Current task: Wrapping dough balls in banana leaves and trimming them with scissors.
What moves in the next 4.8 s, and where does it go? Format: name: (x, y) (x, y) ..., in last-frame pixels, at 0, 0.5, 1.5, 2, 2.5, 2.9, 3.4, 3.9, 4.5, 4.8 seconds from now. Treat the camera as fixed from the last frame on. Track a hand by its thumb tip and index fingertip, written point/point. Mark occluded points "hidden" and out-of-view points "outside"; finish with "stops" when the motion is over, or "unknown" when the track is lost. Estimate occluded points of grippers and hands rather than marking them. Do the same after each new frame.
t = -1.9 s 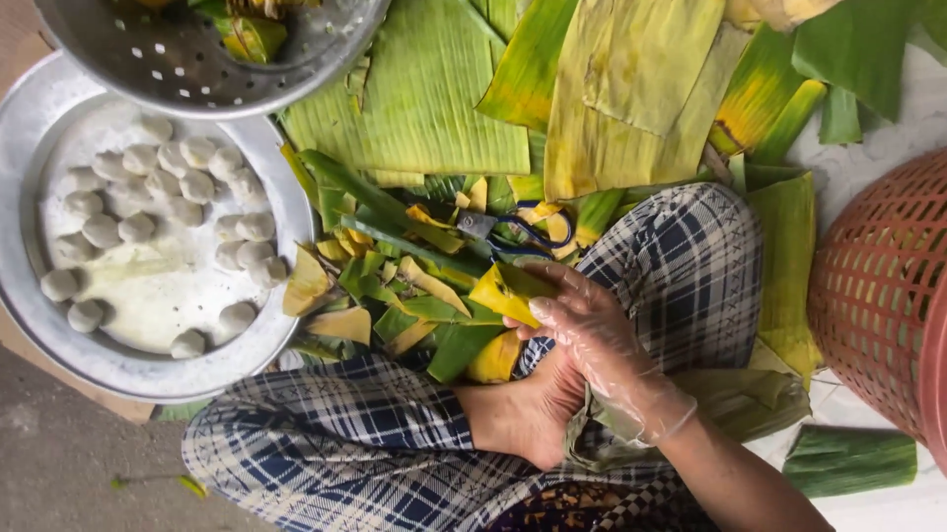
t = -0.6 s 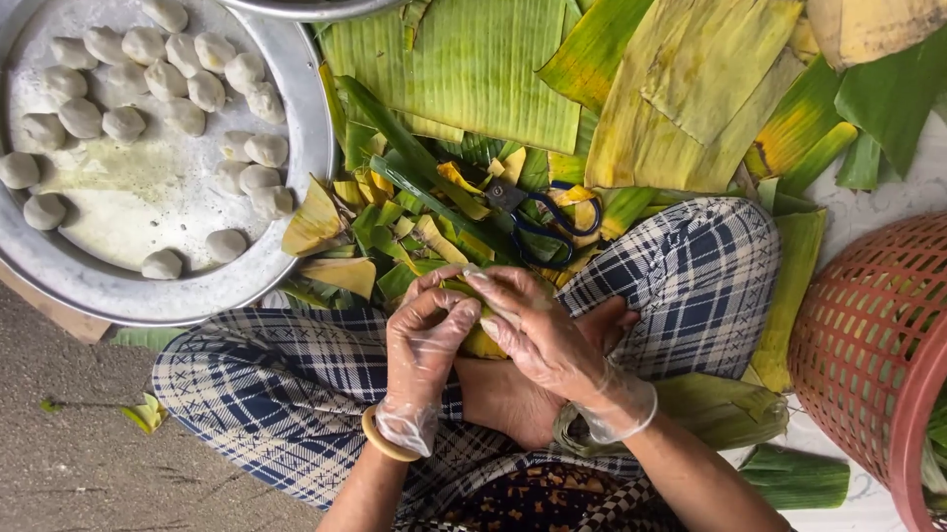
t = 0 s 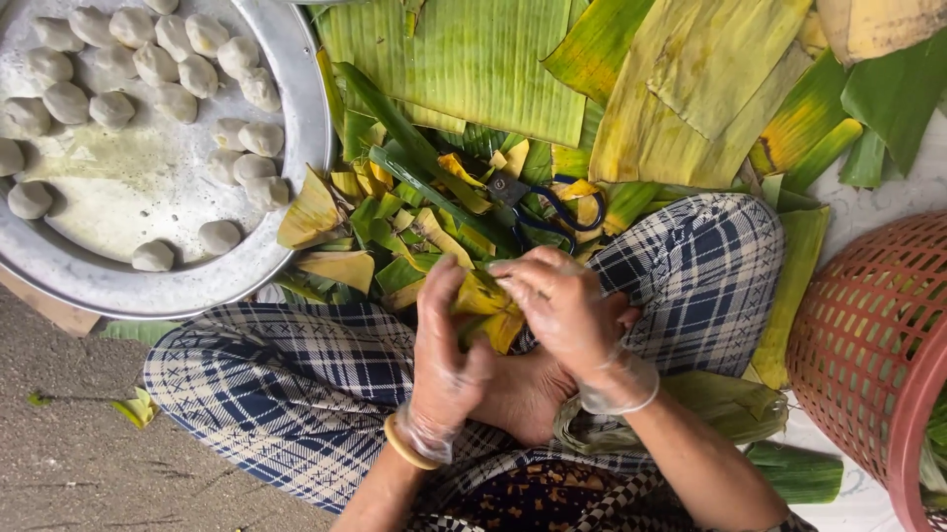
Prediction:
small yellow leaf-wrapped parcel: (479, 300) (483, 301) (480, 306) (482, 314) (490, 313) (515, 322) (616, 293) (656, 189) hidden hidden
left hand: (484, 333)/(473, 277) (478, 332)/(483, 278) (486, 353)/(470, 261) (450, 294)/(497, 276) (469, 286)/(497, 285) (511, 298)/(535, 302) (539, 323)/(543, 261) (426, 284)/(446, 253) (465, 302)/(485, 284) (446, 296)/(456, 297)
right hand: (507, 284)/(492, 270) (511, 301)/(513, 293) (504, 316)/(506, 308) (502, 327)/(497, 319) (500, 330)/(493, 319) (528, 338)/(520, 327) (619, 311)/(618, 253) (677, 178)/(665, 128) (522, 174)/(515, 164) (554, 243)/(554, 248)

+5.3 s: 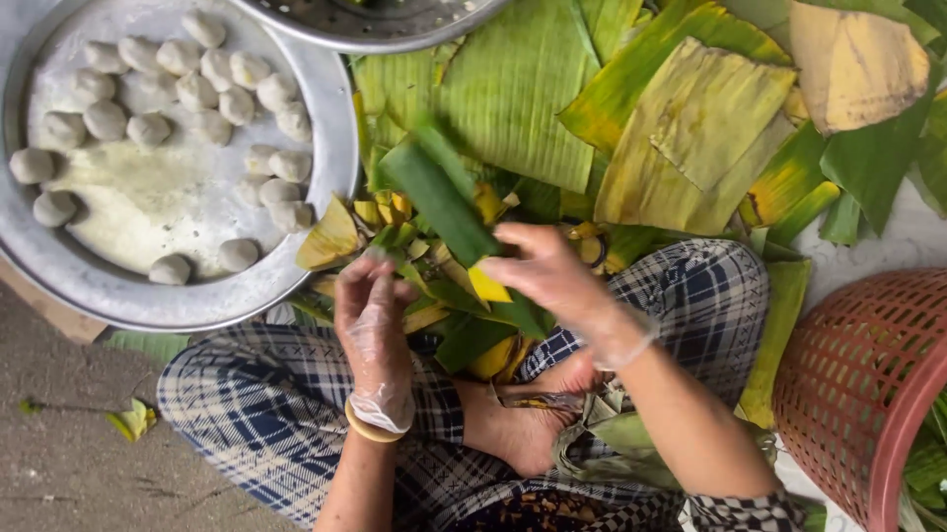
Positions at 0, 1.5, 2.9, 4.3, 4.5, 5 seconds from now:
dark green banana leaf strip: (447, 210) (430, 273) (199, 378) (8, 454) (21, 430) (91, 365)
white dough ball: (148, 129) (148, 129) (148, 129) (155, 249) (147, 277) (121, 378)
left hand: (391, 282)/(378, 260) (406, 280)/(380, 265) (199, 379)/(186, 368) (9, 458)/(50, 413) (14, 433)/(54, 391) (115, 373)/(145, 353)
right hand: (477, 271)/(477, 254) (453, 264)/(475, 243) (271, 353)/(268, 340) (170, 280)/(140, 266) (177, 276)/(126, 279) (146, 386)/(62, 385)

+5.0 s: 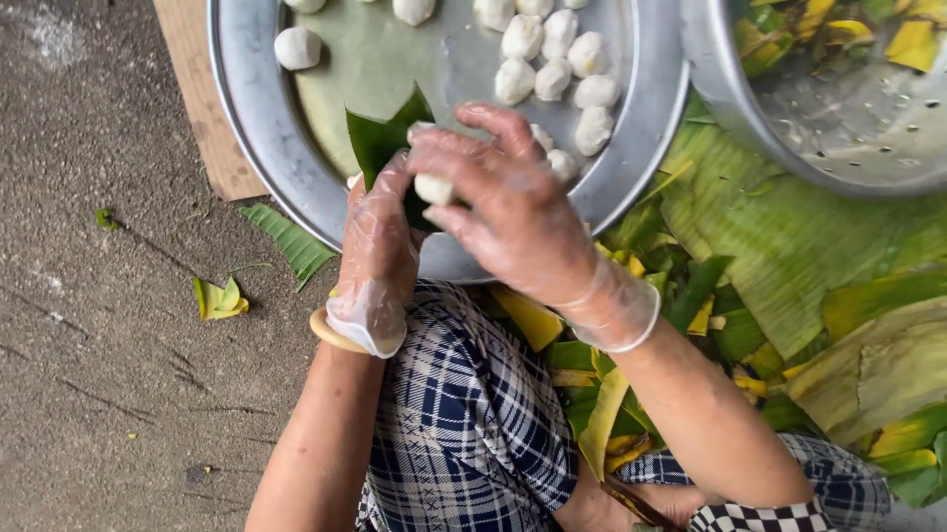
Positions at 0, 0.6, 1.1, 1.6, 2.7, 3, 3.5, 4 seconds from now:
dark green banana leaf strip: (389, 148) (647, 192) (609, 217) (679, 292) (777, 327) (905, 328) (825, 302) (834, 276)
yellowish banana leaf wrapper: (876, 369) (876, 369) (876, 369) (876, 369) (876, 369) (876, 369) (909, 334) (917, 297)
left hand: (413, 174)/(396, 165) (662, 329)/(607, 180) (612, 285)/(608, 221) (631, 308)/(657, 272) (751, 371)/(763, 361) (940, 315)/(877, 277) (888, 303)/(863, 296) (835, 314)/(832, 256)
right hand: (433, 207)/(419, 160) (639, 232)/(652, 176) (621, 281)/(620, 234) (645, 318)/(705, 235) (745, 373)/(809, 334) (890, 348)/(906, 334) (832, 321)/(841, 303) (816, 307)/(821, 285)

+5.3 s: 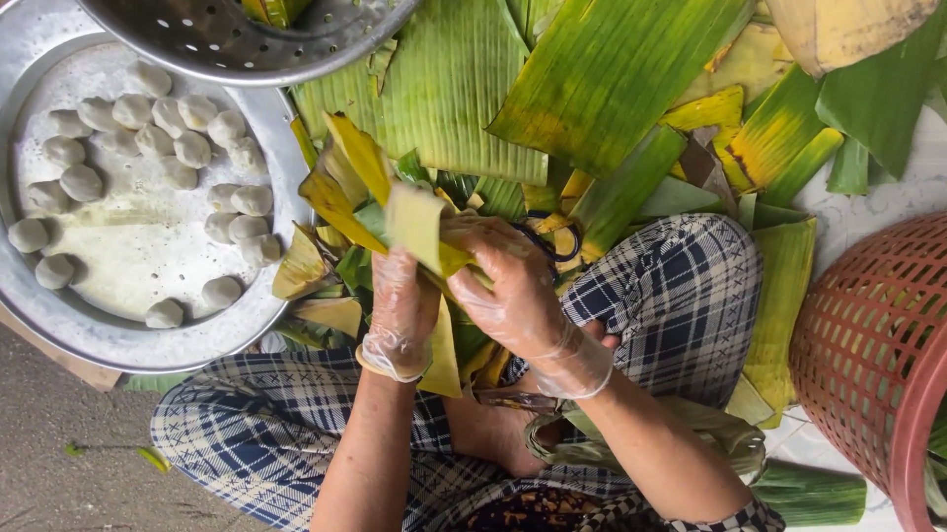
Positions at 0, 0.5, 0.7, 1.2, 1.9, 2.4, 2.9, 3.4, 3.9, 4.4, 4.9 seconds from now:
yellowish banana leaf wrapper: (400, 214) (432, 205) (428, 219) (372, 255) (403, 235) (412, 268) (402, 280) (399, 267) (407, 286) (399, 341) (432, 391)
blue-handled scissors: (542, 239) (542, 239) (542, 239) (542, 239) (542, 239) (542, 239) (542, 239) (542, 239) (542, 239) (542, 239) (508, 263)
left hand: (414, 228)/(416, 193) (438, 243)/(440, 218) (436, 250)/(420, 210) (425, 267)/(426, 222) (422, 252)/(437, 224) (433, 266)/(423, 224) (378, 260)/(408, 260) (391, 238)/(393, 234) (390, 273)/(433, 279) (455, 356)/(438, 297) (451, 398)/(441, 362)
right hand: (439, 254)/(427, 241) (453, 262)/(452, 235) (461, 262)/(459, 242) (444, 285)/(431, 262) (480, 291)/(450, 260) (470, 321)/(466, 287) (485, 298)/(471, 270) (484, 310)/(475, 299) (479, 332)/(468, 308) (426, 368)/(435, 320) (535, 293)/(533, 267)

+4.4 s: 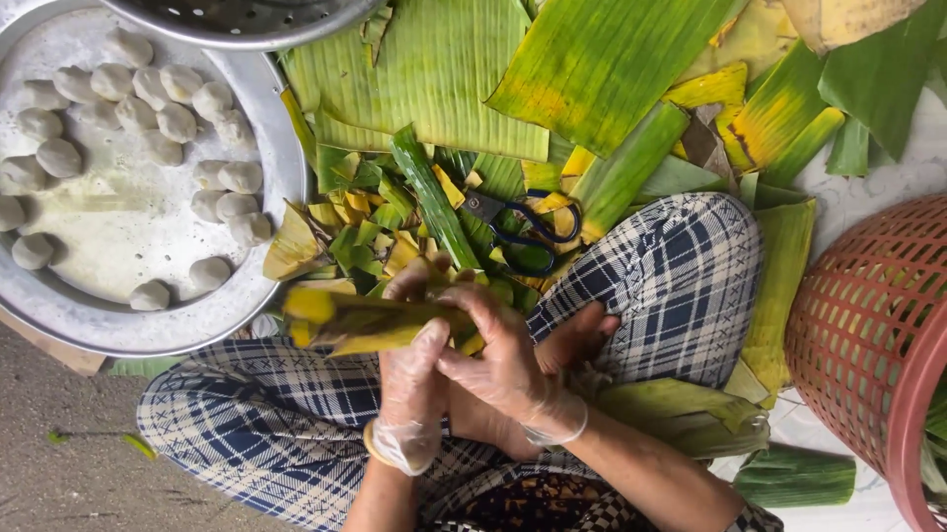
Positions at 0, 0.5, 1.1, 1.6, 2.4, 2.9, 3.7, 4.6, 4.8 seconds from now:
yellowish banana leaf wrapper: (388, 321) (427, 370) (427, 393) (402, 303) (450, 315) (467, 284) (390, 271) (396, 288) (406, 289)
blue-handled scissors: (506, 217) (506, 231) (511, 348) (503, 251) (500, 204) (500, 204) (519, 192) (511, 312) (513, 278)
left hand: (448, 336)/(429, 272) (447, 376)/(435, 340) (428, 386)/(427, 361) (430, 335)/(429, 340) (456, 319)/(462, 263) (428, 258)/(450, 222) (402, 297)/(370, 257) (400, 312)/(374, 267) (409, 316)/(390, 266)
right hand: (420, 346)/(427, 296) (535, 262)/(532, 234) (537, 403)/(526, 335) (521, 284)/(526, 253) (506, 301)/(473, 283) (459, 311)/(465, 236) (552, 232)/(555, 182) (502, 355)/(511, 319) (512, 308)/(522, 286)

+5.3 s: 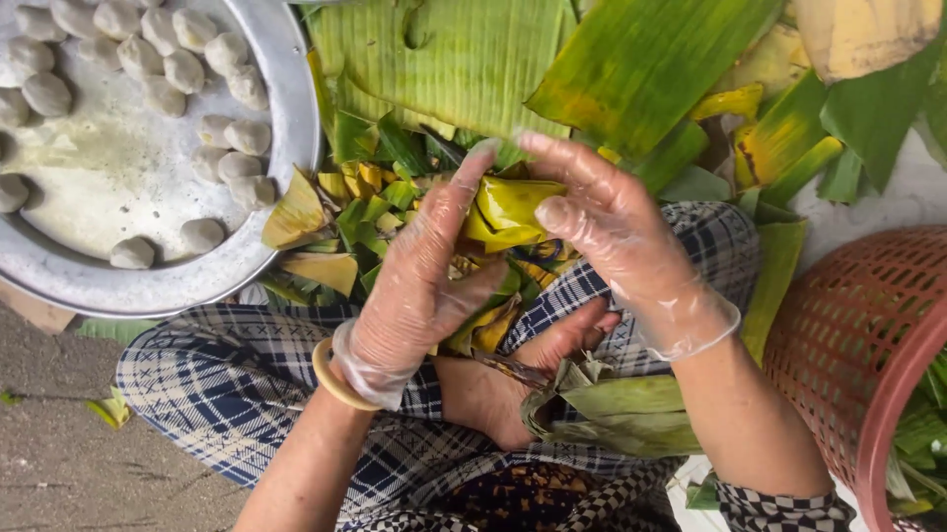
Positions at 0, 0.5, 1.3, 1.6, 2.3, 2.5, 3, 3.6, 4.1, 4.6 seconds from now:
yellowish banana leaf wrapper: (512, 211) (578, 255) (548, 249) (538, 247) (527, 268) (542, 290) (512, 267) (499, 269) (500, 266) (457, 240)
blue-handled scissors: (521, 223) (522, 178) stops
left hand: (500, 281)/(492, 158) (523, 300)/(533, 227) (516, 299)/(522, 289) (538, 299)/(528, 301) (529, 290)/(523, 233) (528, 316)/(548, 276) (517, 306)/(499, 240) (493, 295)/(497, 233) (485, 233)/(516, 244) (430, 209)/(460, 223)
right hand: (538, 217)/(520, 146) (614, 271)/(587, 221) (581, 245)/(558, 229) (548, 246)/(543, 232) (545, 267)/(538, 265) (544, 279)/(534, 276) (545, 277)/(542, 271) (539, 278)/(521, 266) (519, 283)/(516, 273) (476, 256)/(464, 251)

